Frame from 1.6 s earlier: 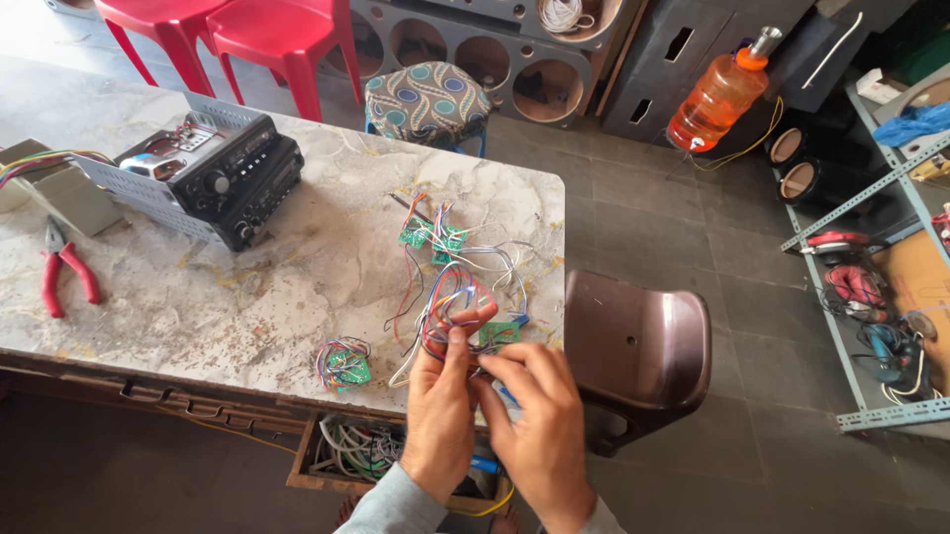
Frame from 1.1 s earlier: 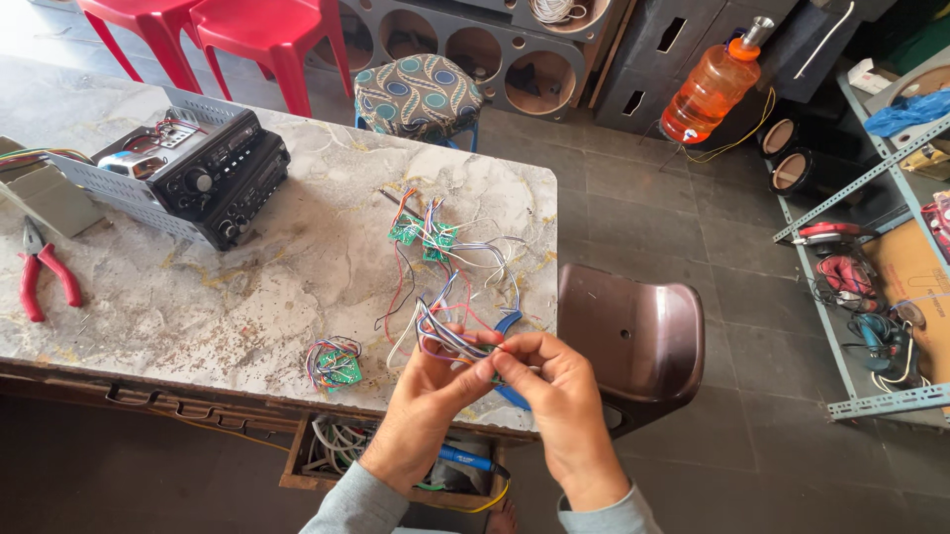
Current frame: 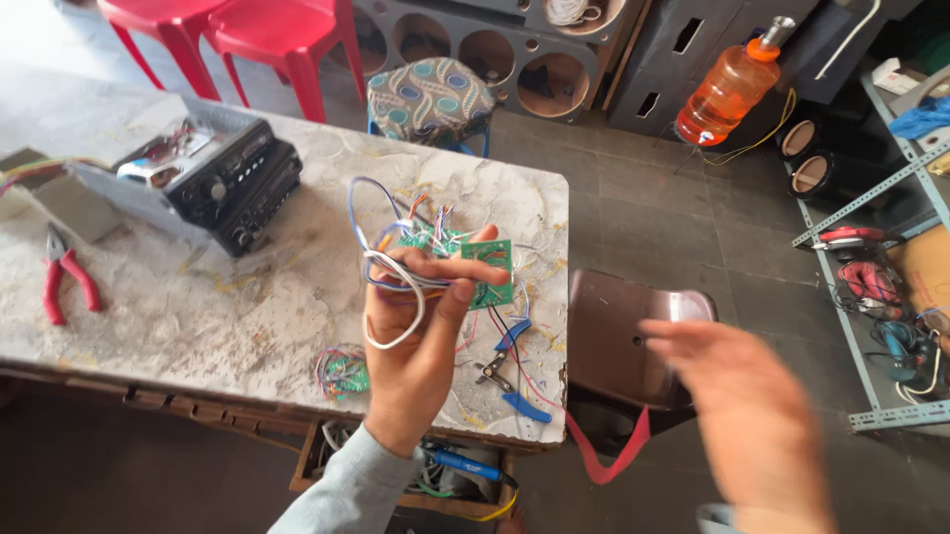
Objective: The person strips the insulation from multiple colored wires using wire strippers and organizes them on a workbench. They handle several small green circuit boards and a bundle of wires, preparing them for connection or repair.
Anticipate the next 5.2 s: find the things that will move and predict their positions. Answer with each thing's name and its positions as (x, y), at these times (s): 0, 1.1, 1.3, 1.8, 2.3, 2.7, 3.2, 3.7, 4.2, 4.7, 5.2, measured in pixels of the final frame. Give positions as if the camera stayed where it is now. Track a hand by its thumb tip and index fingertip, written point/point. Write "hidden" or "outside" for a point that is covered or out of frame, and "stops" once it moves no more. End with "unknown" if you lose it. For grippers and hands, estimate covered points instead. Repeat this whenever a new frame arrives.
green circuit board with colored wires: (484, 273) (486, 280) (488, 280) (482, 290) (486, 297) (487, 301) (452, 289) (474, 306) (477, 303) (484, 322) (436, 292)
left hand: (462, 287)/(435, 267) (463, 288)/(443, 275) (470, 291)/(446, 278) (453, 294)/(434, 268) (470, 301)/(466, 253) (447, 283)/(447, 261) (401, 271)/(403, 243) (448, 298)/(440, 272) (445, 305)/(465, 276) (440, 289)/(445, 283) (383, 269)/(379, 259)
right hand: (734, 356)/(686, 333) (498, 328)/(488, 323) (499, 325)/(487, 321) (497, 329)/(475, 342) (489, 317)/(490, 299) (535, 293)/(526, 297) (673, 305)/(653, 360) (698, 370)/(692, 378) (478, 333)/(481, 312) (541, 318)/(539, 305) (644, 368)/(645, 348)

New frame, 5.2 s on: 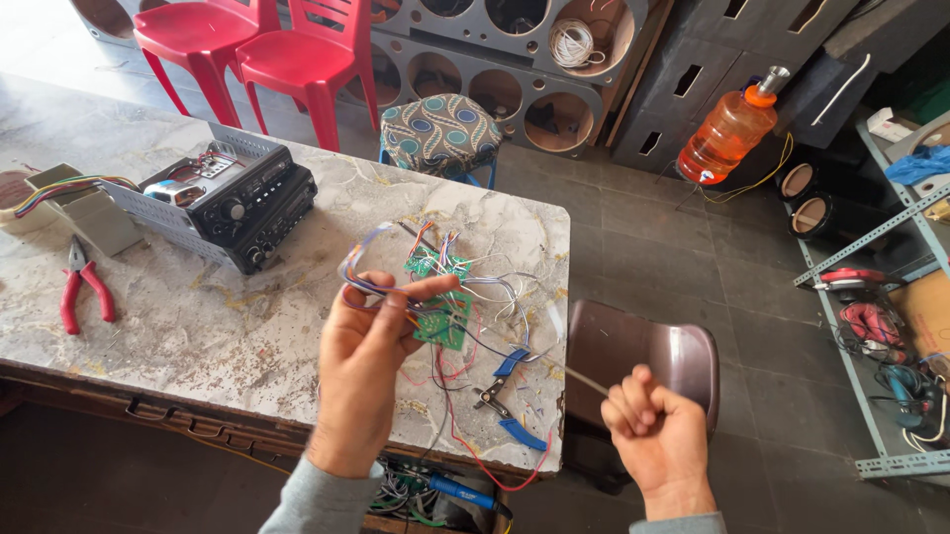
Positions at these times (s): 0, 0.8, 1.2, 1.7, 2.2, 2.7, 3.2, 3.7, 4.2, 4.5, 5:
green circuit board with colored wires: (442, 319) (466, 321) (468, 319) (475, 367) (451, 356) (459, 355) (445, 360) (431, 351) (416, 339) (427, 342) (427, 349)
left hand: (395, 295)/(391, 286) (435, 293)/(447, 272) (476, 320)/(476, 302) (475, 364)/(480, 357) (463, 347)/(459, 337) (454, 326)/(458, 334) (442, 326)/(454, 325) (424, 321)/(436, 315) (414, 316)/(424, 311) (428, 318)/(436, 312) (423, 319)/(437, 313)
right hand: (644, 400)/(645, 380) (487, 330)/(480, 324) (483, 349)/(484, 334) (482, 355)/(459, 329) (469, 354)/(455, 335) (469, 336)/(465, 326) (452, 330)/(453, 327) (439, 327)/(435, 317) (489, 326)/(478, 314) (495, 302)/(488, 280) (446, 338)/(442, 324)

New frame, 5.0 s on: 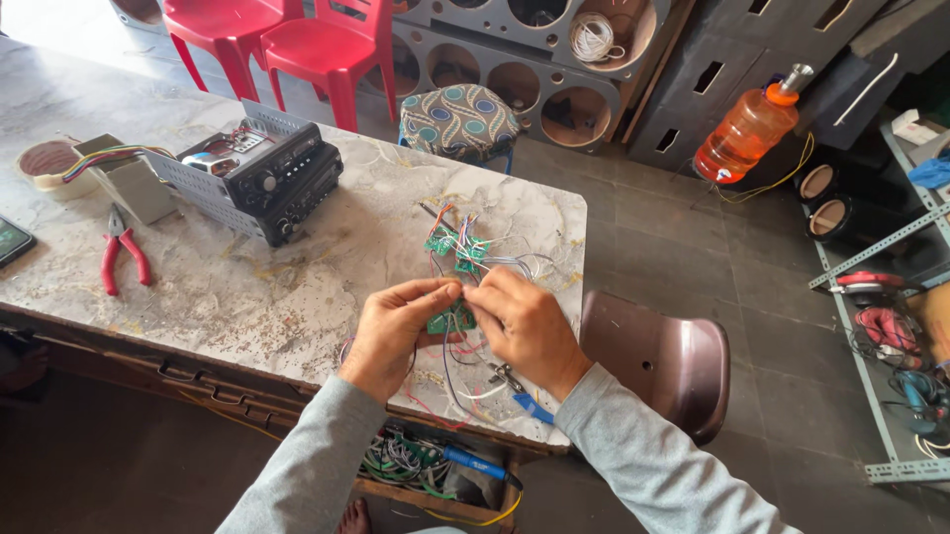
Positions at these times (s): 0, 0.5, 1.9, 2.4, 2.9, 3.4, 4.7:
green circuit board with colored wires: (450, 319) (444, 325) (437, 337) (435, 343) (433, 347) (447, 352) (454, 388)
left hand: (447, 290)/(459, 286) (446, 299)/(455, 295) (439, 308)/(451, 304) (437, 318)/(448, 314) (437, 318)/(448, 315) (438, 317)/(453, 323) (463, 353)/(482, 370)
right hand: (469, 308)/(466, 295) (474, 311)/(471, 304) (501, 317)/(495, 311) (520, 323)/(511, 315) (462, 327)/(454, 317) (467, 320)/(465, 315) (481, 348)/(467, 342)

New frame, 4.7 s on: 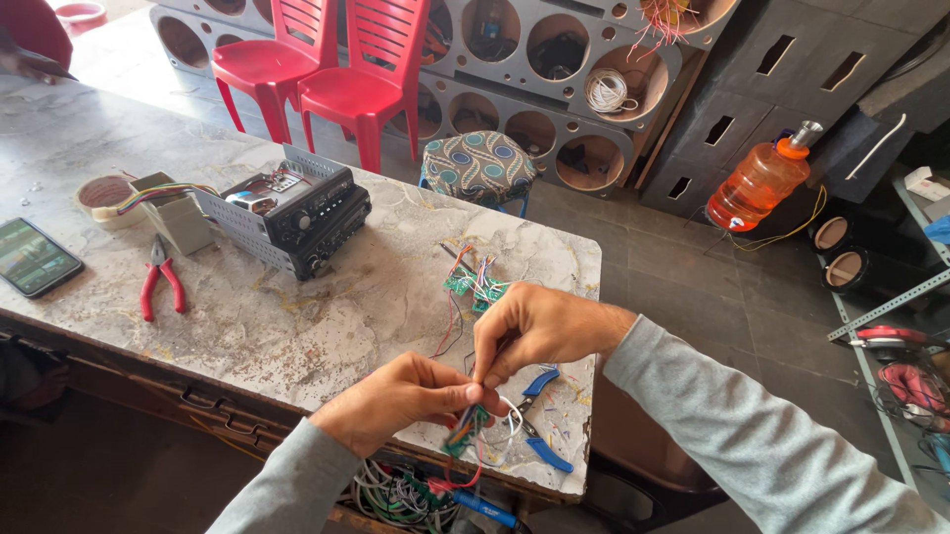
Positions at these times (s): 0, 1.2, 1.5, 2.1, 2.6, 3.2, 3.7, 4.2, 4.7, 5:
green circuit board with colored wires: (466, 427) (492, 364) (505, 378) (524, 388) (513, 399) (483, 496) (456, 495) (426, 495) (427, 474) (426, 461)
left hand: (475, 392)/(494, 411) (458, 366)/(478, 355) (470, 382)/(483, 365) (493, 367)/(508, 367) (500, 366)/(509, 365) (514, 465)/(513, 462) (508, 446)/(516, 470) (494, 445)/(499, 465) (490, 426)/(491, 447) (482, 412)/(487, 430)
right hand: (493, 388)/(480, 382) (477, 391)/(484, 374) (486, 401)/(494, 385) (494, 412)/(509, 383) (517, 434)/(525, 399) (542, 453)/(537, 441) (524, 443)/(523, 439) (549, 435)/(542, 427) (500, 422)/(489, 418) (507, 400)/(505, 402)

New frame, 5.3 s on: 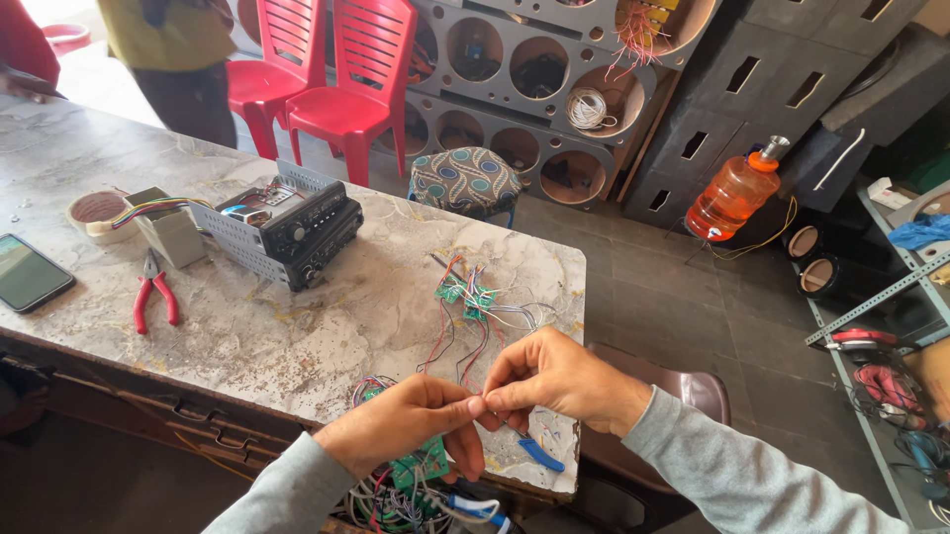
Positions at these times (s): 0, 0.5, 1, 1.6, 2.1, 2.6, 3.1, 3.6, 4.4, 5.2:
green circuit board with colored wires: (420, 464) (430, 469) (421, 442) (417, 443) (425, 441) (432, 442) (427, 423) (419, 428) (424, 438) (452, 433)
left hand: (479, 401)/(487, 432) (479, 397)/(497, 431) (455, 388)/(456, 406) (446, 388)/(452, 402) (448, 385)/(462, 394) (457, 379)/(485, 398) (448, 364)/(474, 385) (446, 368)/(472, 371) (452, 382)/(474, 381) (459, 376)/(498, 402)
right hand: (489, 400)/(488, 402) (498, 394)/(499, 396) (499, 381)/(497, 382) (470, 405)/(460, 388) (477, 395)/(468, 383) (480, 383)/(472, 378) (481, 370)/(473, 366) (487, 367)/(479, 361) (510, 376)/(486, 341) (482, 371)/(474, 363)

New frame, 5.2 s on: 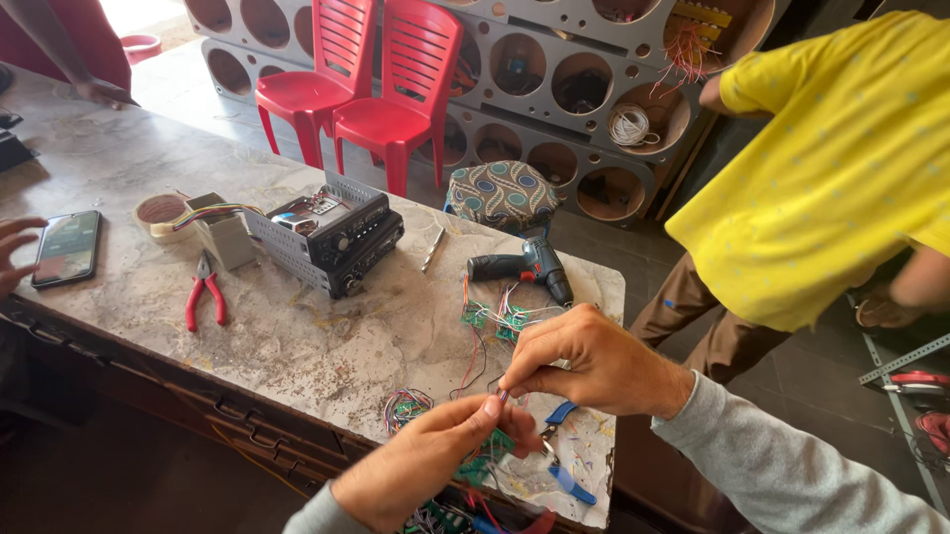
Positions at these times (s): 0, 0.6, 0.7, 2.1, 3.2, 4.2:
green circuit board with colored wires: (484, 455) (486, 405) (490, 400) (589, 418) outside outside
left hand: (493, 397)/(532, 426) (456, 352)/(485, 365) (461, 352)/(489, 368) (556, 381)/(575, 403) (649, 496)/(625, 517) (549, 491)/(538, 518)
right hand: (517, 394)/(510, 386) (515, 383)/(514, 347) (508, 406)/(513, 374) (557, 435)/(576, 412) (666, 501)/(657, 489) (558, 489)/(553, 480)

